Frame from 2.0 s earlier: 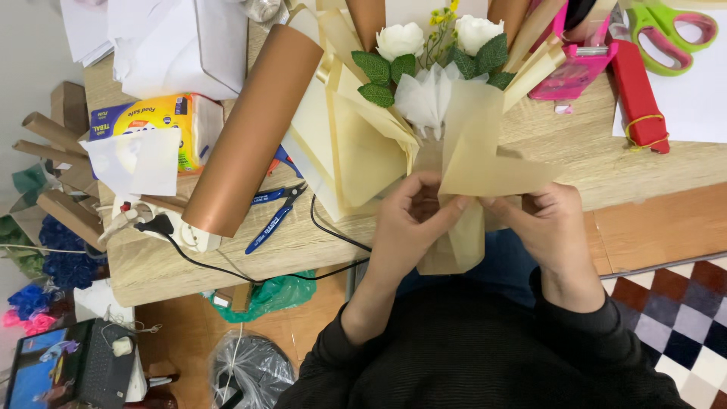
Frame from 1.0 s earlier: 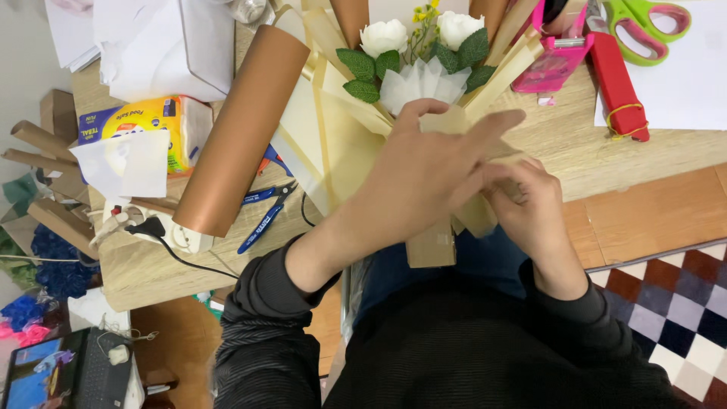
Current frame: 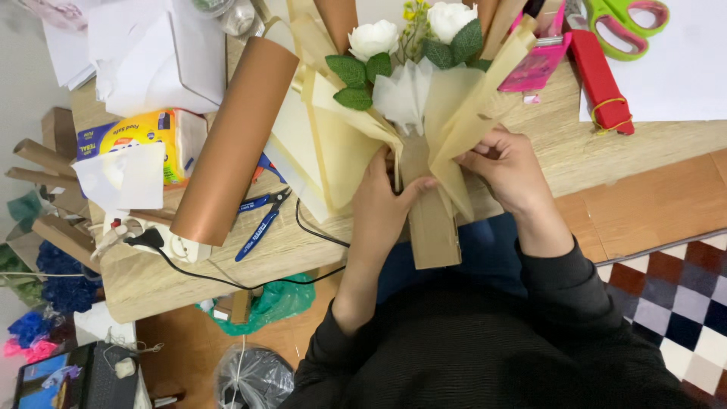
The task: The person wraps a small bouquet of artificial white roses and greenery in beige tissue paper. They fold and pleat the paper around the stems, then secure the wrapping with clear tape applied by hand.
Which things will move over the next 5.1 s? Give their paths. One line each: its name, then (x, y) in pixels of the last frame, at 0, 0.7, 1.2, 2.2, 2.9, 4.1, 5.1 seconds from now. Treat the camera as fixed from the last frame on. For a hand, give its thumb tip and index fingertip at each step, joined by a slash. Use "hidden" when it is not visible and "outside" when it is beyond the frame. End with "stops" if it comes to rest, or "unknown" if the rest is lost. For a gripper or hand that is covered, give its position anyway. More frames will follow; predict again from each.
bouquet of white roses in paper wrap: (411, 98) (413, 127) (430, 129) (416, 122) (429, 110) (430, 142) (416, 118)
folded beige tissue paper sheet: (451, 142) (472, 182) (481, 180) (458, 166) (467, 160) (475, 189) (460, 155)
left hand: (442, 172)/(386, 146) (460, 201)/(397, 150) (466, 195)/(405, 145) (442, 178)/(387, 134) (448, 175)/(398, 135) (443, 187)/(405, 151) (468, 234)/(425, 149)
right hand: (451, 158)/(449, 140) (458, 168)/(457, 153) (475, 164)/(478, 150) (470, 167)/(470, 139) (480, 148)/(466, 135) (483, 169)/(477, 159) (472, 152)/(468, 150)

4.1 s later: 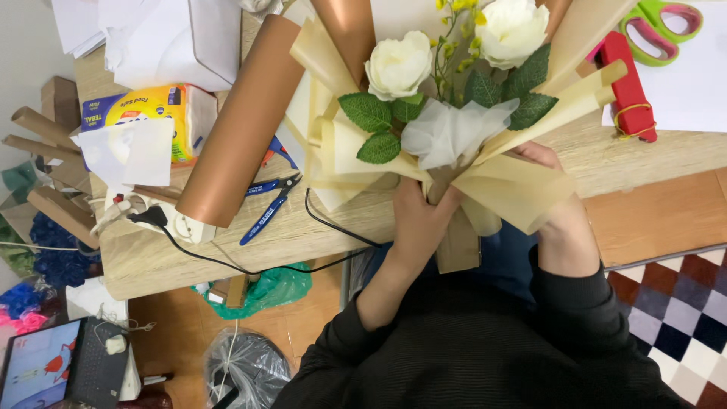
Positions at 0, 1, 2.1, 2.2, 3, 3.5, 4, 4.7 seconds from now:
bouquet of white roses in paper wrap: (452, 134) (439, 109) (435, 88) stops
folded beige tissue paper sheet: (491, 186) (478, 151) (479, 124) (482, 116) (484, 113) (491, 123) (482, 123) (485, 122)
left hand: (462, 181)/(424, 142) (492, 230)/(458, 139) (456, 140)/(449, 120) (458, 128)/(452, 111) (475, 136)/(467, 135) (474, 148)/(476, 138) (477, 144)/(464, 155) (473, 147)/(473, 142)
right hand: (500, 166)/(494, 156) (491, 148)/(486, 145) (478, 145)/(478, 139) (483, 142)/(486, 144) (487, 136)/(488, 133) (492, 151)/(489, 134) (487, 146)/(488, 149) (494, 148)/(493, 152)

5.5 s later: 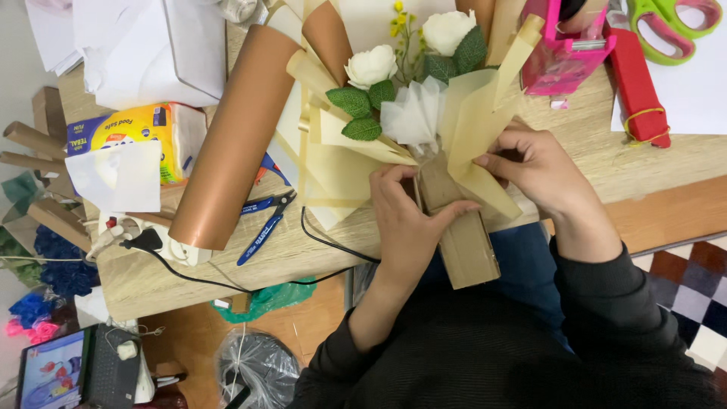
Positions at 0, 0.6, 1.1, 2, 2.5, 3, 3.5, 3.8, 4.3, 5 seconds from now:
folded beige tissue paper sheet: (469, 145) (457, 140) (452, 139) (460, 136) stops
strip of clear tape: hidden hidden hidden hidden hidden hidden hidden (600, 16) (579, 55) (550, 92)
left hand: (475, 203)/(410, 176) (480, 219)/(461, 164) (481, 221)/(458, 161) (484, 214)/(461, 153) (485, 228)/(462, 151) (477, 184)/(458, 152) (467, 181)/(458, 155) stops
right hand: (476, 157)/(477, 158) (471, 155)/(475, 151) (466, 153)/(471, 155) (468, 154)/(470, 152) (476, 205)/(475, 177) (469, 217)/(476, 187) (631, 23)/(625, 42) (598, 14)/(598, 46) (605, 88)/(602, 110) (551, 103)/(550, 116)

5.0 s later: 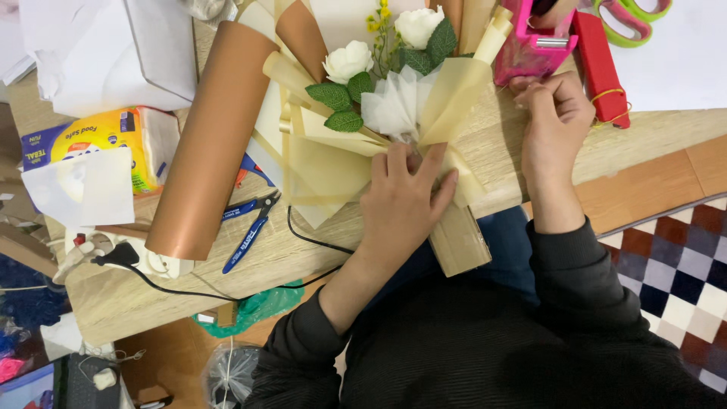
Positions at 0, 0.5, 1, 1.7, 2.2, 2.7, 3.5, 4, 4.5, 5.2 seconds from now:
strip of clear tape: (525, 77) (510, 97) (462, 144) (454, 149) (453, 152) (445, 142) (433, 140) (430, 138) (443, 142) (446, 145)
left hand: (449, 168)/(438, 146) (453, 174)/(440, 143) (451, 169)/(440, 141) (450, 170)/(434, 147) (450, 167)/(438, 152) (445, 160)/(436, 144) (442, 159)/(429, 166) (443, 167)/(432, 150) stops
right hand: (527, 89)/(527, 101) (513, 107)/(510, 113) (487, 152)/(472, 146) (461, 152)/(459, 151) (465, 152)/(461, 154) (453, 140)/(453, 138) (433, 135)/(463, 148) (439, 126)/(474, 132) (452, 149)/(445, 148) (453, 149)/(459, 156)

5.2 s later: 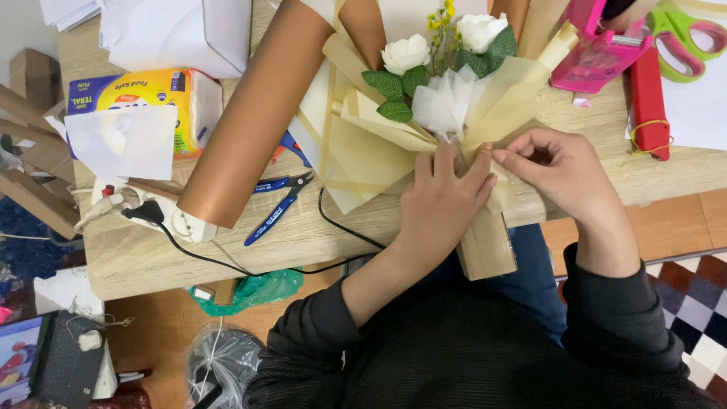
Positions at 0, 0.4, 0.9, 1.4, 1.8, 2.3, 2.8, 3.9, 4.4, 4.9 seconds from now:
strip of clear tape: (490, 151) (498, 171) (497, 164) (483, 178) (485, 174) (475, 181) (482, 180) (503, 229) (511, 227) (539, 221)
right hand: (497, 156)/(501, 164) (508, 177)/(503, 167) (504, 164)/(504, 170) (490, 182)/(485, 182) (488, 176)/(490, 184) (481, 182)/(480, 184) (486, 180)/(485, 182) (505, 234)/(509, 240) (520, 229)/(516, 237) (546, 225)/(544, 223)

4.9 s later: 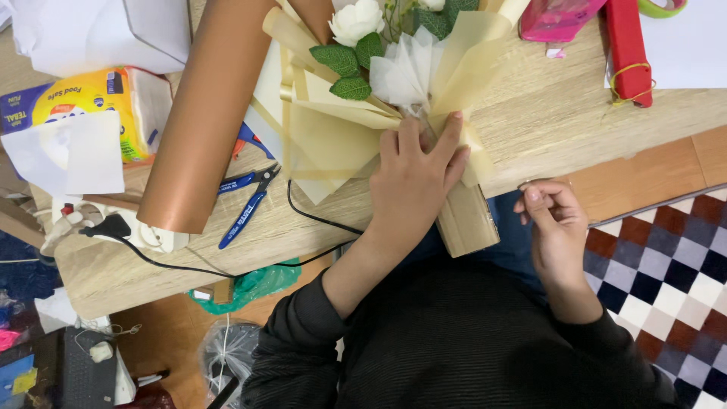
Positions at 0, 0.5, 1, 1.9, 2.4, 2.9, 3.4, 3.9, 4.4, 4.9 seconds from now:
strip of clear tape: (520, 186) (520, 187) (530, 201) (455, 198) (453, 180) (463, 176) (489, 135) (458, 118) (457, 117) (452, 119)
right hand: (529, 189)/(526, 188) (523, 186)/(523, 191) (537, 214)/(539, 210) (456, 204)/(452, 191) (450, 185)/(457, 191) (449, 181)/(480, 173) (510, 142)/(500, 134) (462, 125)/(462, 118) (465, 122)/(461, 114) (451, 126)/(461, 120)

